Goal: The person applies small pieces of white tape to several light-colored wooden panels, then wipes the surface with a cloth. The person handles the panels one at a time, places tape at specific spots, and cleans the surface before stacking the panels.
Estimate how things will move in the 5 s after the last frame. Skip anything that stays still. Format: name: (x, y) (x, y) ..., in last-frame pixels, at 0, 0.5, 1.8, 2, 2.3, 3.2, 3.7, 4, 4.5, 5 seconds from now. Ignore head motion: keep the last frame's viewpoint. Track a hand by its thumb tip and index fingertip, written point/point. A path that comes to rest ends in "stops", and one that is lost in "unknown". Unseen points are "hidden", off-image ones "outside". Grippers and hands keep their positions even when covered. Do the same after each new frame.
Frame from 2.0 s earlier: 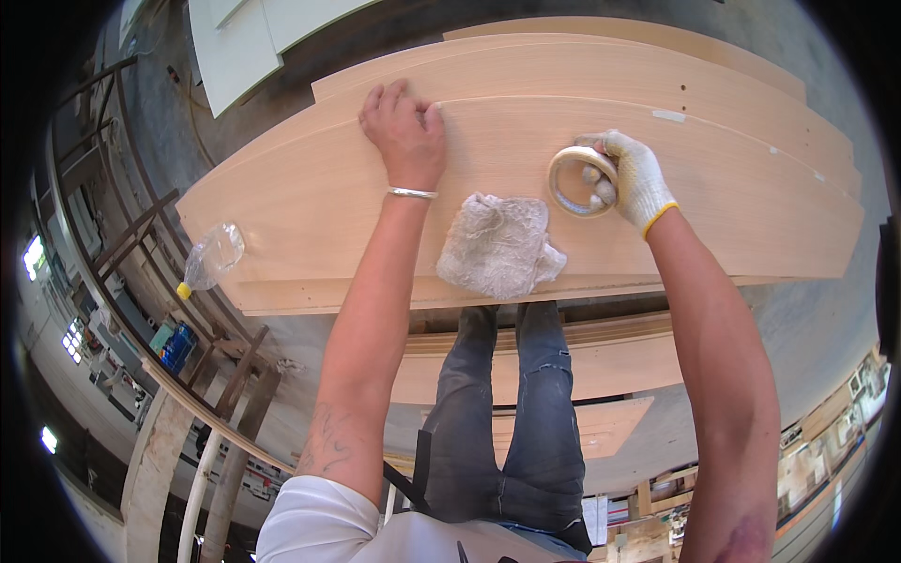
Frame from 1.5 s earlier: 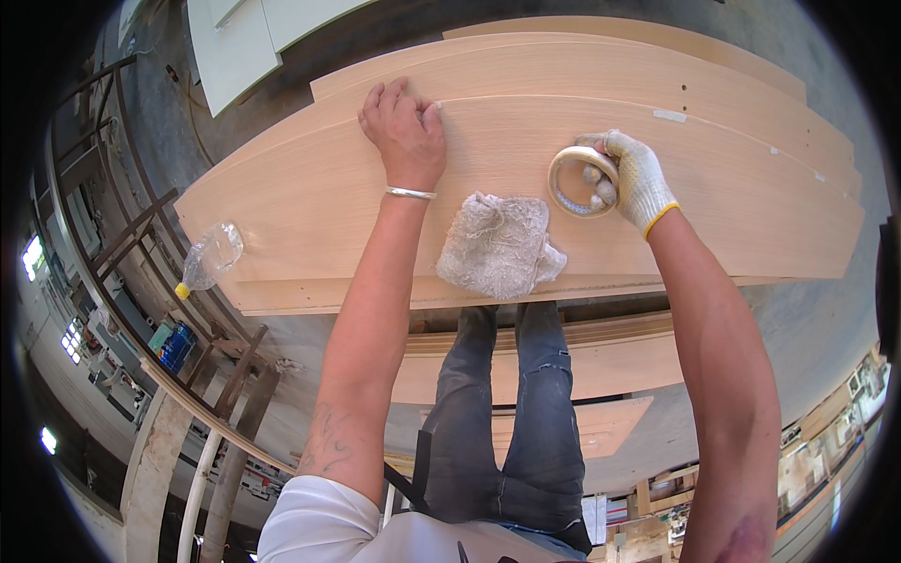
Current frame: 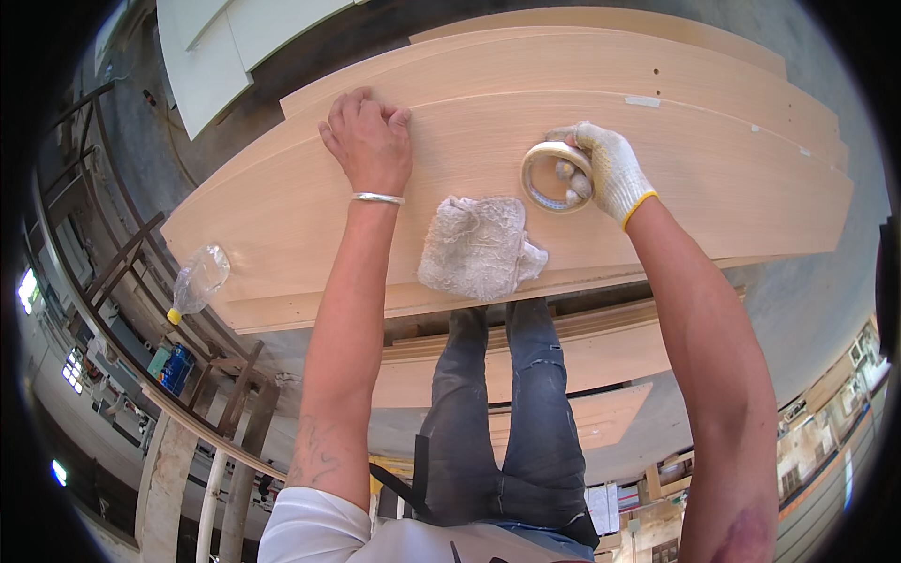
roll of white tape: (558, 176) (557, 176) (567, 165) (569, 161) (578, 153) (335, 324) (254, 309) (244, 324) stops
off-white cloth: (479, 248) (479, 248) (479, 248) (479, 248) (480, 258) (420, 311) (483, 251) (486, 246) (423, 309) (354, 336)
clear plastic bottle with yellow cap: (200, 280) (200, 280) (200, 280) (200, 280) (200, 280) (200, 280) (200, 280) (200, 280) (197, 308) (201, 315)
left hand: (403, 113)/(390, 118) (393, 112)/(369, 114) (428, 97)/(404, 100) (419, 96)/(402, 93) (512, 218)/(489, 173) (337, 317)/(338, 305) (259, 306)/(253, 306) (233, 261)/(203, 265) (208, 293)/(201, 303) (244, 306)/(233, 308)
right hand: (575, 127)/(564, 141) (573, 129)/(562, 142) (585, 118)/(566, 128) (586, 112)/(567, 123) (596, 106)/(578, 113) (358, 339)/(335, 337) (497, 260)/(498, 201) (504, 253)/(494, 206) (464, 321)/(445, 290) (400, 334)/(369, 312)

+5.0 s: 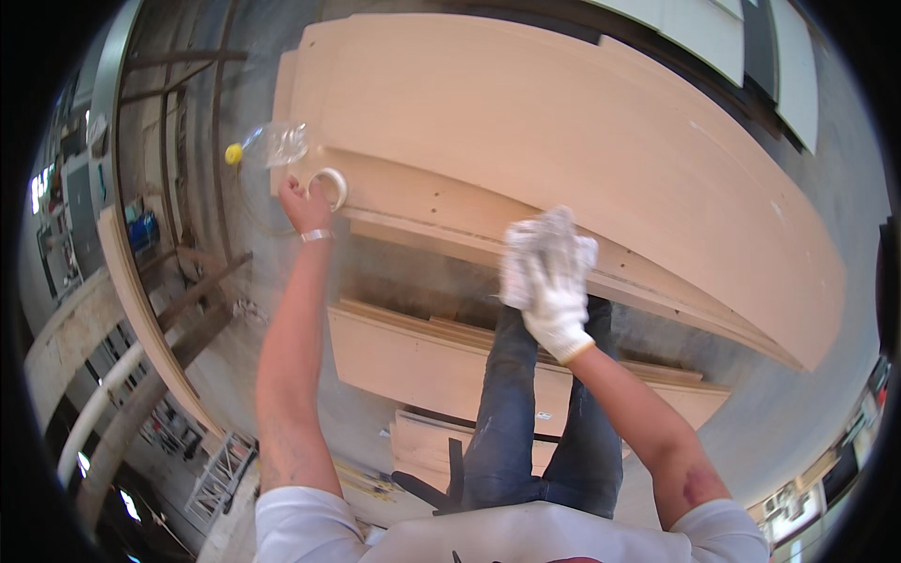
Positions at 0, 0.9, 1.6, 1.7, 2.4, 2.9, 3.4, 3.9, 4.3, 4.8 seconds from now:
long light wooden panel: (619, 162) (619, 162) (619, 162) (619, 162) (619, 162) (619, 162) (682, 209) (699, 181) (675, 166) (702, 188)
left hand: (318, 178)/(298, 175) (685, 196)/(706, 157) (731, 199)/(748, 141) (730, 199)/(749, 139) (758, 228)/(780, 207) (771, 248)/(787, 225) (752, 193)/(760, 148) (760, 155)/(752, 133) (721, 121)/(705, 93) (749, 171)/(764, 158)
right hand: (535, 291)/(531, 249) (692, 319)/(691, 311) (717, 328)/(715, 320) (716, 318)/(711, 313) (696, 279)/(686, 288) (705, 282)/(695, 292) (698, 266)/(674, 276) (717, 244)/(708, 246) (701, 279)/(694, 271) (739, 295)/(726, 279)

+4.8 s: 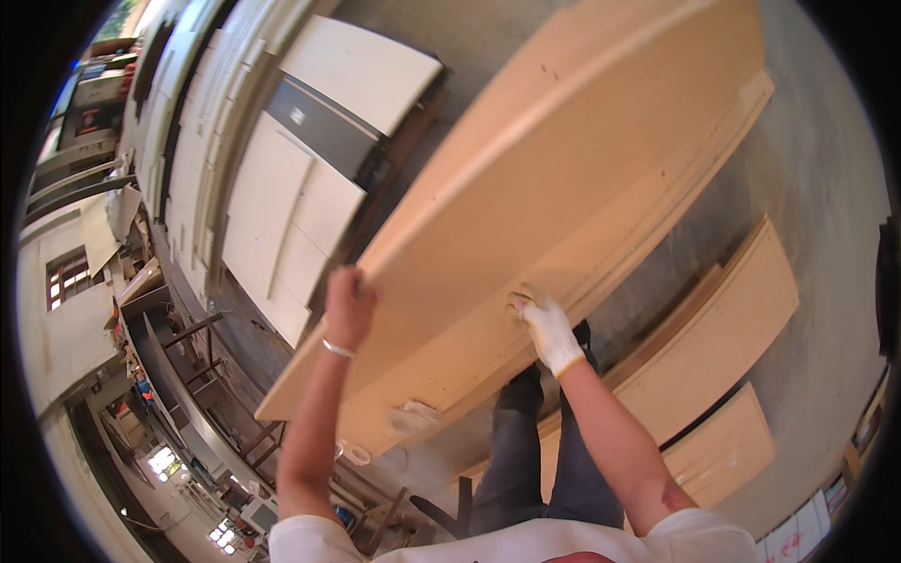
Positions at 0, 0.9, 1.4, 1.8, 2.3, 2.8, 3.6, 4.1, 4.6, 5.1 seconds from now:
long light wooden panel: (472, 232) (501, 278) (519, 313) (537, 381) (584, 382) (616, 367) (593, 352) (614, 343) (697, 373) (697, 373)
left hand: (376, 288)/(361, 277) (384, 369)/(393, 364) (340, 406)/(345, 387) (390, 347)/(398, 317) (699, 356)/(697, 337) (704, 374)/(705, 366) (678, 318)/(672, 317) (683, 338)/(679, 327) (630, 323)/(633, 317) (525, 342)/(522, 333)
right hand: (517, 297)/(515, 289) (573, 230)/(585, 228) (646, 419)/(648, 395) (601, 546)/(607, 529) (564, 521)/(566, 513) (572, 483)/(575, 477) (553, 441)/(556, 432) (552, 442)/(557, 435) (526, 432)/(522, 419) (560, 421)/(556, 418)

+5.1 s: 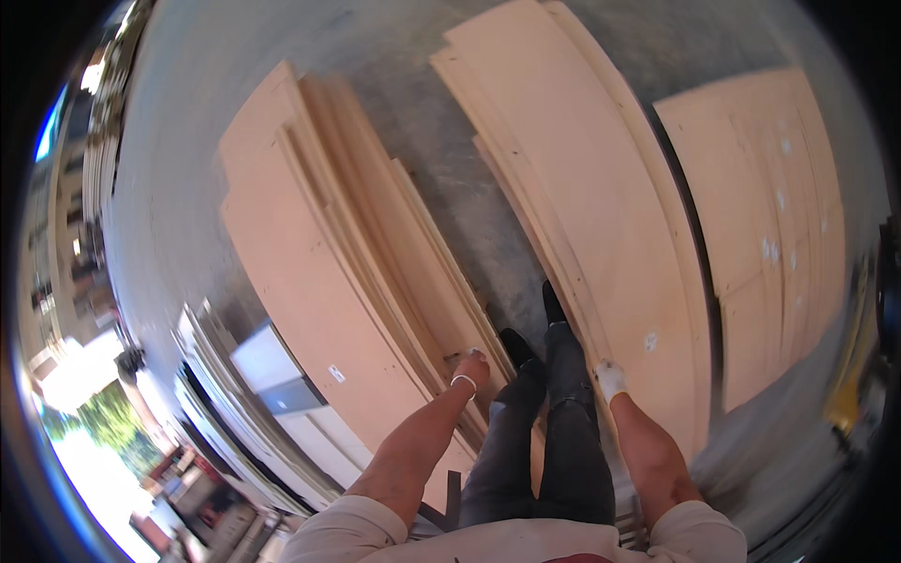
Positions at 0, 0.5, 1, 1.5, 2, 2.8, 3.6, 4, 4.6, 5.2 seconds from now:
left hand: (485, 365)/(483, 360) (485, 424)/(461, 414) (510, 419)/(476, 410) (511, 415)/(478, 406) (511, 416)/(483, 412) (483, 322)/(459, 296) (328, 295)/(310, 305) (326, 295)/(311, 308) (329, 294)/(313, 306) (333, 289)/(313, 300)
right hand: (598, 364)/(597, 364) (577, 305)/(584, 290) (433, 349)/(401, 330) (443, 343)/(406, 329) (422, 300)/(398, 315) (367, 248)/(338, 241) (327, 210)/(303, 186) (332, 215)/(312, 188) (328, 209)/(306, 185) (292, 164)/(278, 145)

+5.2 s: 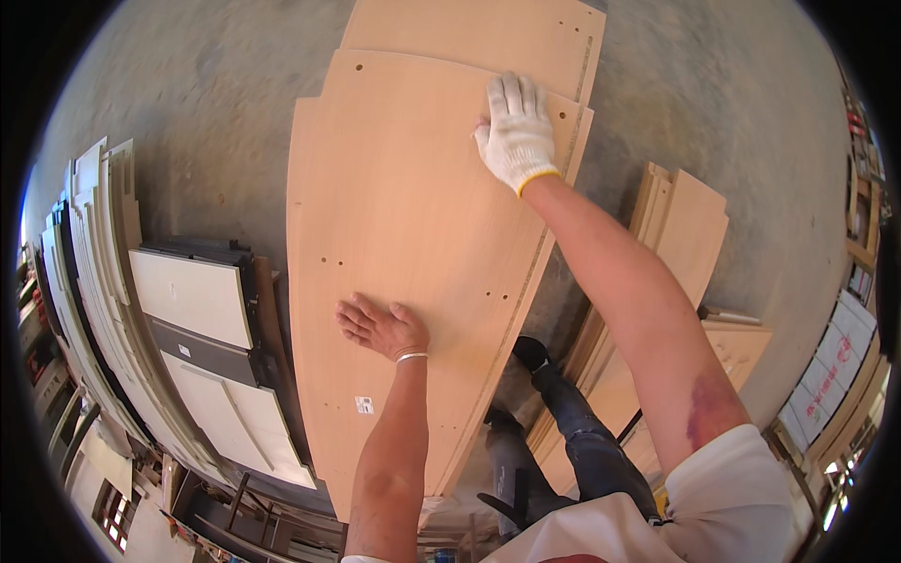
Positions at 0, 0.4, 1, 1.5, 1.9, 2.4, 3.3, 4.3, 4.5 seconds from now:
right hand: (484, 121)/(497, 82) (523, 121)/(536, 86) (526, 110)/(539, 76) (511, 138)/(519, 95) (539, 185)/(566, 146) (568, 152)/(591, 120) (488, 318)/(463, 286) (466, 289)/(455, 262) (430, 378)/(405, 373)

